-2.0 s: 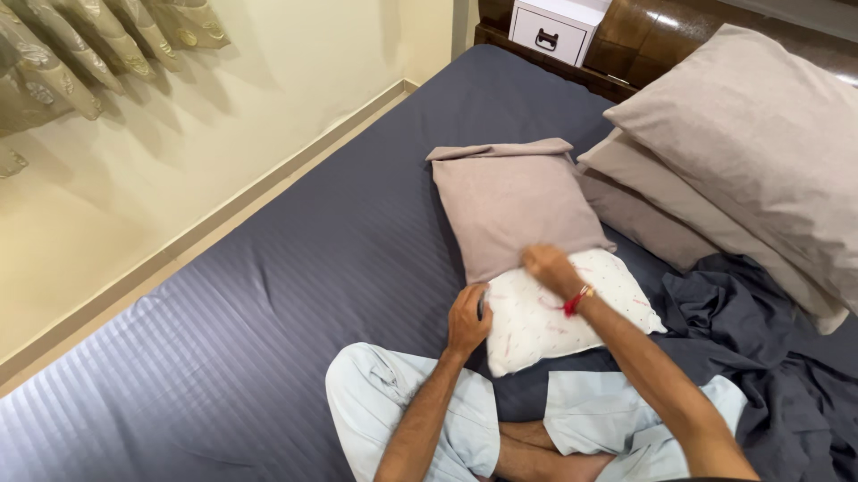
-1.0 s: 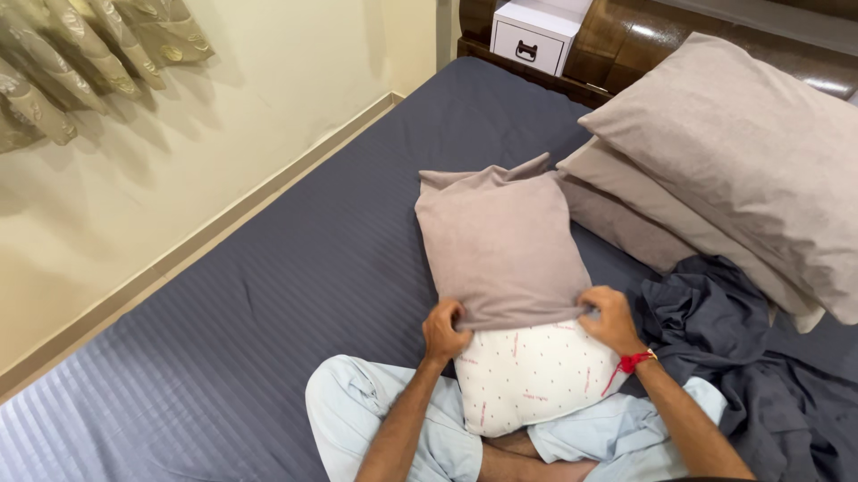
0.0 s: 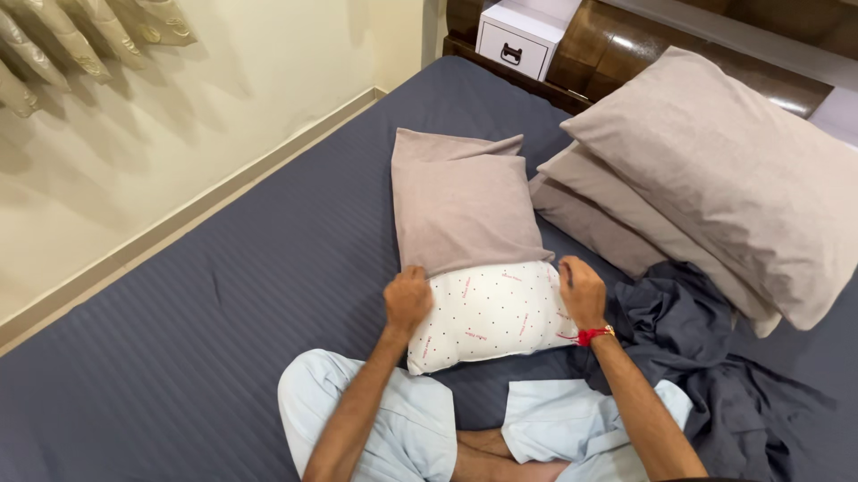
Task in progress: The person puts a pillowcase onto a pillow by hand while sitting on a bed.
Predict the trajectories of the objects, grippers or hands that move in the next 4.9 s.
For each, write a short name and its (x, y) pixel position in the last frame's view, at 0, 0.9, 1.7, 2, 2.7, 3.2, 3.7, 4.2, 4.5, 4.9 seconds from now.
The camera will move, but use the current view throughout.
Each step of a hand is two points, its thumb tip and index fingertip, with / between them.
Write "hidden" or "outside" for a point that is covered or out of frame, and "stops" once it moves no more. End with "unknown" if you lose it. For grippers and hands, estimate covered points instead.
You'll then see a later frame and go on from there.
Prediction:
taupe pillowcase: (465, 208) (486, 213) (479, 215) (478, 215) (490, 187) (487, 204) (487, 209) (478, 224) (476, 233) (478, 233)
white dotted pillow: (491, 315) (502, 329) (493, 327) (488, 330) (493, 303) (506, 309) (506, 317) (493, 340) (499, 350) (496, 349)
left hand: (427, 287)/(424, 275) (481, 322)/(483, 295) (444, 289)/(442, 279) (441, 288)/(438, 288) (507, 288)/(516, 267) (440, 298)/(434, 291) (436, 294)/(434, 285) (437, 296)/(437, 297) (431, 296)/(426, 304) (435, 276)/(436, 271)
right hand: (558, 270)/(561, 263) (566, 298)/(566, 284) (525, 281)/(528, 272) (519, 281)/(519, 278) (469, 359)/(468, 350) (452, 264)/(446, 258) (462, 284)/(456, 280) (524, 292)/(518, 282) (556, 303)/(548, 282) (528, 272)/(529, 262)

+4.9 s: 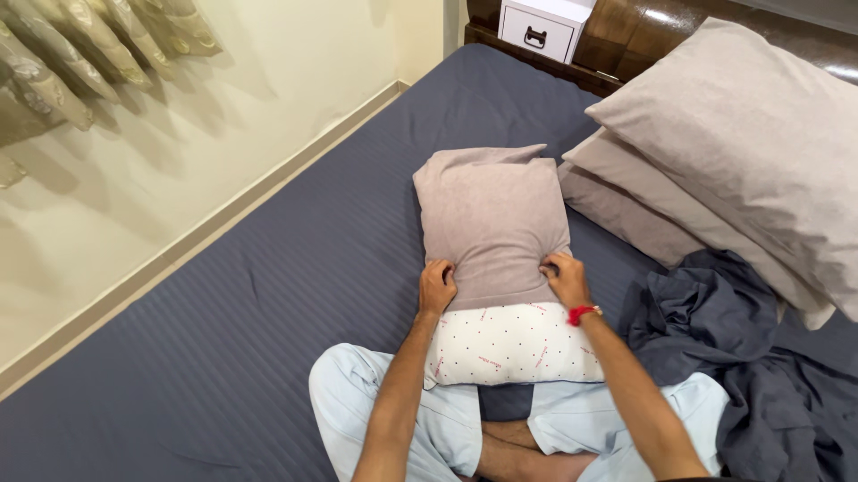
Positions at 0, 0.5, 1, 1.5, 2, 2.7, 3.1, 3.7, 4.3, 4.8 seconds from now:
taupe pillowcase: (492, 228) (502, 240) (499, 242) (497, 197) (470, 242) (507, 244) (497, 246) (503, 250) stops
white dotted pillow: (512, 344) (517, 359) (517, 365) (531, 326) (508, 359) (497, 363) (496, 365) (503, 370) (493, 371) (499, 378)
left hand: (449, 272)/(450, 267) (456, 291)/(459, 288) (467, 295)/(463, 299) (489, 255)/(498, 232) (428, 276)/(413, 255) (438, 272)/(437, 268) (440, 273)/(433, 277) (459, 283)/(455, 278) (439, 270)/(442, 269) (447, 276)/(442, 282)
right hand: (543, 266)/(544, 256) (555, 266)/(563, 272) (541, 281)/(554, 289) (555, 286)/(556, 267) (589, 275)/(584, 257) (542, 281)/(547, 270) (551, 285)/(555, 284) (550, 289)/(552, 276) (560, 286)/(558, 280) (552, 285)/(559, 292)

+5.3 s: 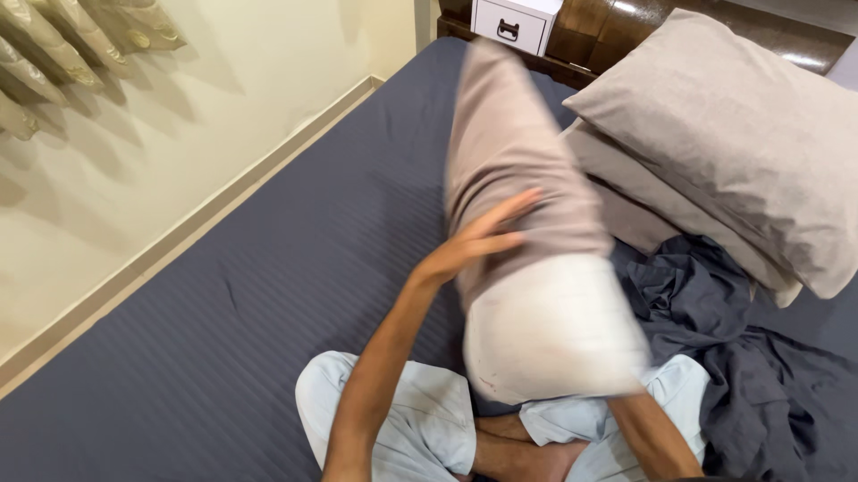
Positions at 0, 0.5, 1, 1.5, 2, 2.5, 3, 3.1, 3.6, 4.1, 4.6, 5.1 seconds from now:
taupe pillowcase: (519, 174) (457, 244) (454, 251) (455, 253) (463, 260) (482, 265) (469, 265) (467, 264) (453, 226) (437, 259) (444, 274) (453, 268)
white dotted pillow: (552, 331) (500, 361) (509, 372) (507, 373) (506, 377) (511, 384) (507, 384) (505, 384) (516, 326) (492, 375) (497, 392) (498, 386)
left hand: (508, 245)/(519, 199) (422, 275)/(411, 257) (422, 286)/(422, 286) (429, 292)/(429, 295) (410, 293)/(409, 289) (424, 290)/(421, 293) (429, 296)/(405, 279) (439, 293)/(414, 269) (412, 240)/(406, 223) (420, 302)/(411, 291) (422, 313)/(422, 317) (420, 314)/(405, 306)
right hand: (546, 285)/(547, 271) (558, 254)/(555, 242) (515, 276)/(523, 279) (524, 276)/(522, 274) (521, 281)/(521, 263) (540, 281)/(543, 280) (536, 288)/(539, 264) (533, 285)/(537, 260) (587, 255)/(574, 253) (489, 274)/(491, 261) (501, 291)/(507, 290) (523, 283)/(531, 288)

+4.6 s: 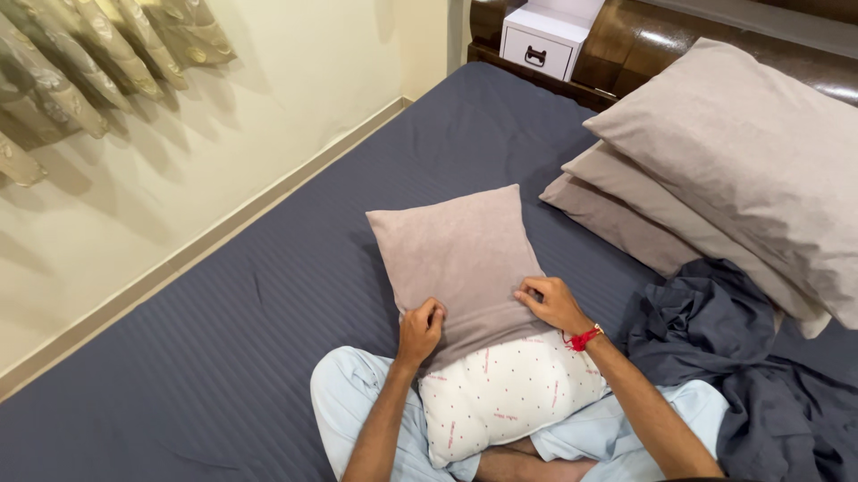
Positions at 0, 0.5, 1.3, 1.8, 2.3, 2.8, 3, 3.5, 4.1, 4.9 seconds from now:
taupe pillowcase: (463, 272) (472, 268) (502, 242) (505, 255) (501, 255) (501, 251) (501, 256) (525, 290) (516, 292) (522, 267)
white dotted pillow: (507, 391) (508, 386) (507, 353) (510, 372) (509, 372) (506, 369) (508, 371) (393, 289) (397, 283) (394, 276)
left hand: (439, 308)/(439, 312) (437, 310)/(423, 301) (455, 283)/(445, 265) (499, 261)/(488, 230) (497, 273)/(487, 240) (486, 273)/(477, 243) (448, 290)/(434, 289) (459, 214)/(469, 197) (524, 278)/(522, 246) (439, 264)/(438, 258)
right hand: (517, 293)/(524, 293) (540, 288)/(548, 294) (563, 286)/(566, 279) (513, 258)/(527, 228) (510, 267)/(524, 237) (514, 268)/(529, 234) (558, 284)/(572, 259) (518, 391)/(522, 355) (539, 286)/(550, 257) (586, 247)/(599, 234)

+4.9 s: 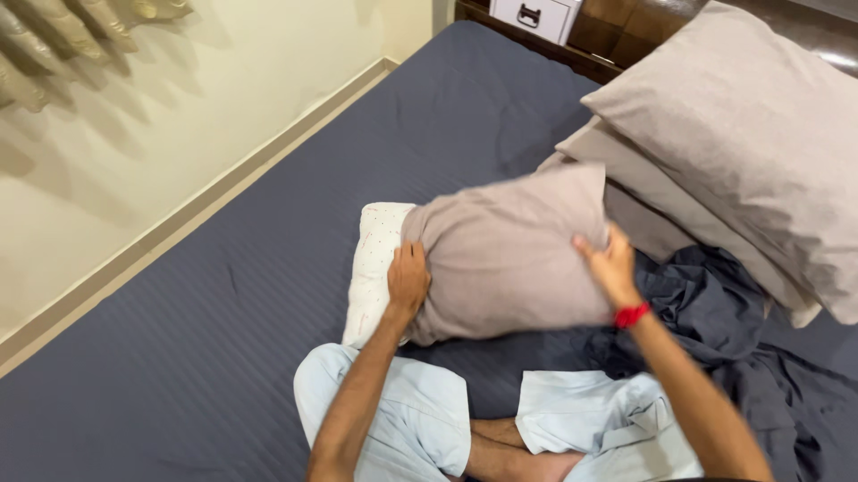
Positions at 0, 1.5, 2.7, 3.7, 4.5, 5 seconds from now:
taupe pillowcase: (509, 258) (471, 224) (551, 214) (479, 215) (483, 227) (486, 234)
white dotted pillow: (374, 268) (363, 283) (467, 306) (498, 340) (522, 342) (494, 359)
left hand: (422, 255)/(420, 248) (398, 234)/(387, 223) (485, 311)/(486, 287) (447, 304)/(448, 288) (461, 309)/(461, 306) (470, 321)/(472, 317)
right hand: (576, 238)/(590, 223) (431, 357)/(428, 354) (570, 262)/(562, 259) (502, 276)/(507, 270) (579, 297)/(584, 278) (545, 321)/(532, 298)

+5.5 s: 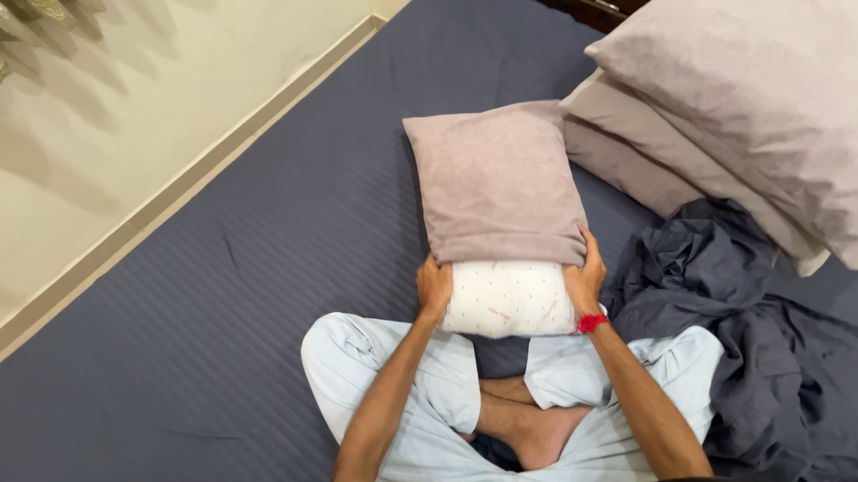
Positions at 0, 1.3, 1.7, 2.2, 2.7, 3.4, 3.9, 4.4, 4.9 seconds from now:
taupe pillowcase: (496, 183) (475, 149) (478, 159) (476, 160) (479, 159) (475, 152) (473, 156) (482, 124) (451, 121)
white dotted pillow: (507, 297) (526, 245) (508, 259) (500, 266) (486, 269) (482, 256) (471, 258) (506, 239) (479, 250)
left hand: (447, 260)/(435, 247) (448, 275)/(445, 252) (469, 272)/(464, 248) (468, 277)/(468, 254) (523, 296)/(541, 268) (537, 257)/(552, 238) (510, 269)/(519, 241) (496, 248)/(478, 226) (460, 249)/(447, 230)
right hand: (566, 255)/(580, 223) (443, 256)/(434, 248) (495, 249)/(485, 241) (528, 246)/(521, 235) (562, 235)/(561, 226) (575, 239)/(576, 237) (536, 221)/(538, 212) (542, 215)/(547, 211) (512, 217)/(512, 203)

